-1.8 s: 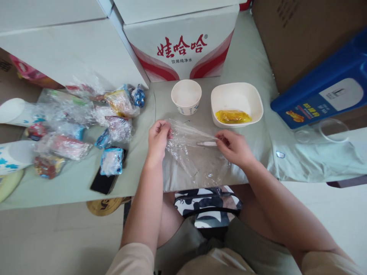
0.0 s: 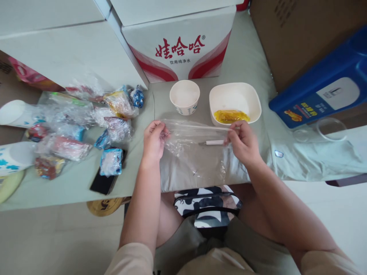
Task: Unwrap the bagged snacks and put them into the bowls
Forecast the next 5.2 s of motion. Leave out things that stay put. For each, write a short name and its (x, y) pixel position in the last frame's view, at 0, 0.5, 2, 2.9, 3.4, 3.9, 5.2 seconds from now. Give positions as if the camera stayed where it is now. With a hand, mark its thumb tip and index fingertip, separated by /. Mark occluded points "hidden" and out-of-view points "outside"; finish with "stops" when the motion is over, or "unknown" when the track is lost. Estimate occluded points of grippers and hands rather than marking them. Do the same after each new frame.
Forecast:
clear plastic wrap sheet: (196, 147) (195, 145) (196, 144) (196, 148) (196, 150) (197, 150) (203, 172)
left hand: (166, 122)/(162, 127) (161, 121)/(158, 126) (170, 131)/(164, 121) (166, 128)/(164, 126) (164, 128)/(163, 129) (167, 128)/(166, 131) (185, 138)/(179, 140)
right hand: (227, 131)/(229, 131) (227, 132)/(228, 120) (227, 137)/(229, 117) (230, 134)/(227, 131) (234, 131)/(232, 131) (234, 132)/(232, 133) (206, 163)/(201, 149)

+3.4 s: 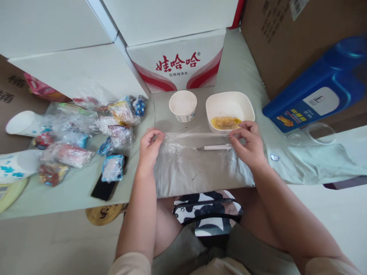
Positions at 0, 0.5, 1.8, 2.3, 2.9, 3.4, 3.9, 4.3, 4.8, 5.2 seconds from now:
clear plastic wrap sheet: (195, 155) (196, 155) (201, 176) (185, 150) (188, 155) (197, 147) (198, 157) (199, 148) (195, 147) (198, 150)
left hand: (164, 134)/(163, 136) (167, 135)/(166, 137) (184, 144)/(178, 146) (170, 142)/(197, 136) (190, 149)/(187, 143) (190, 150)/(189, 144) (186, 139)/(187, 146) (191, 145)/(186, 137) (189, 143)/(183, 141) (189, 143)/(185, 142)
right hand: (230, 136)/(229, 136) (230, 137)/(228, 138) (204, 167)/(200, 154) (202, 150)/(206, 149) (205, 147)/(199, 147) (213, 144)/(210, 143) (217, 141)/(214, 150) (210, 145)/(214, 128) (205, 150)/(206, 149) (207, 148)/(209, 150)

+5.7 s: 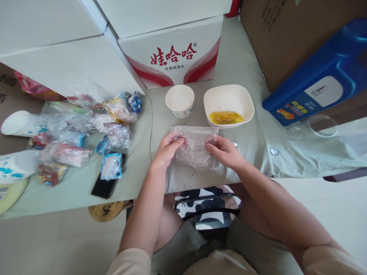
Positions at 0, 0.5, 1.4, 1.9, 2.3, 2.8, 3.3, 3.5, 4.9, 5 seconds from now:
clear plastic wrap sheet: (195, 146) (195, 146) (195, 147) (194, 147) (195, 145) (195, 143) (196, 145) (200, 131) hidden hidden
left hand: (186, 140)/(183, 140) (186, 140)/(184, 139) (187, 140)/(185, 141) (187, 139)/(186, 141) (187, 138)/(184, 139) (188, 143)/(184, 137) (188, 146)/(185, 139) (176, 134)/(171, 131) (166, 137)/(169, 141) (165, 139)/(168, 141)
right hand: (205, 146)/(205, 148) (206, 146)/(205, 149) (207, 148)/(207, 151) (205, 148)/(208, 151) (203, 149)/(204, 149) (207, 143)/(207, 142) (205, 140)/(210, 134) (210, 136)/(217, 133) (166, 101)/(169, 99) (164, 100)/(164, 99)

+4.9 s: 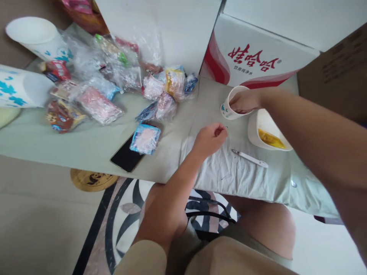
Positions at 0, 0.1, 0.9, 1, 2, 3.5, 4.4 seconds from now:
clear plastic wrap sheet: (175, 82) (175, 82) (211, 91) (273, 135) (220, 124) (230, 146) (230, 164)
yellow snack packet: (174, 81) (174, 81) (215, 90) (283, 132) (220, 123) (231, 146) (233, 161)
white utility knife: (251, 158) (251, 158) (251, 158) (251, 158) (239, 147) (276, 157) (276, 157)
left hand: (225, 132)/(225, 136) (223, 133)/(224, 137) (224, 141)/(224, 144) (231, 143)/(228, 145) (231, 127)/(221, 129) (212, 131)/(208, 132) (224, 167)/(221, 174)
right hand: (229, 97)/(235, 97) (229, 96)/(233, 95) (217, 106)/(220, 93) (262, 134)/(262, 122) (255, 155)/(249, 152) (267, 155)/(264, 147) (240, 185)/(237, 182)

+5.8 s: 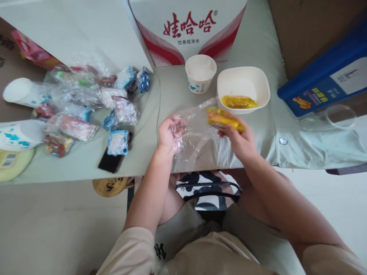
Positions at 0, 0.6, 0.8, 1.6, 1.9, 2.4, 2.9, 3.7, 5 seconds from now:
clear plastic wrap sheet: (195, 131) (196, 132) (190, 123) (197, 128) (192, 130) (199, 131) (201, 131) (203, 133) (201, 136)
yellow snack packet: (225, 121) (242, 86) stops
left hand: (177, 121)/(175, 123) (174, 120)/(171, 140) (167, 116)/(170, 136) (186, 123)/(187, 141) (175, 118)/(178, 136) (171, 117)/(172, 127) (171, 116)/(178, 127) (175, 119)/(182, 128) (173, 116)/(177, 125)
right hand: (225, 122)/(219, 112) (210, 137)/(225, 112) (215, 131)/(218, 112) (205, 135)/(218, 112) (216, 133)/(218, 114) (235, 119)/(232, 113) (235, 121)/(230, 118) (234, 123)/(231, 122) (229, 120)/(230, 120)

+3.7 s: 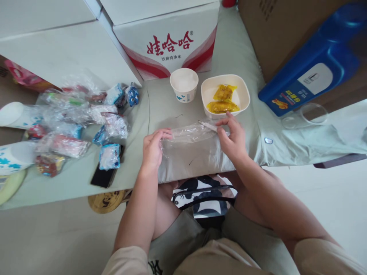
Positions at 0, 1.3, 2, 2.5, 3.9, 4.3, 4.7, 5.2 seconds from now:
clear plastic wrap sheet: (190, 141) (189, 144) (182, 165) (184, 134) (183, 133) (183, 134) (183, 130) (185, 128)
left hand: (163, 131)/(170, 138) (160, 128)/(165, 136) (183, 141)/(186, 142) (171, 119)/(189, 125) (178, 128)/(164, 111) (179, 128)/(166, 111) (181, 127)/(177, 127) (178, 126)/(175, 125)
right hand: (219, 129)/(216, 128) (214, 126)/(216, 126) (189, 160)/(189, 153) (192, 131)/(197, 135) (197, 132)/(206, 115) (192, 136)/(195, 124) (195, 133)/(199, 124) (197, 131)/(198, 129)

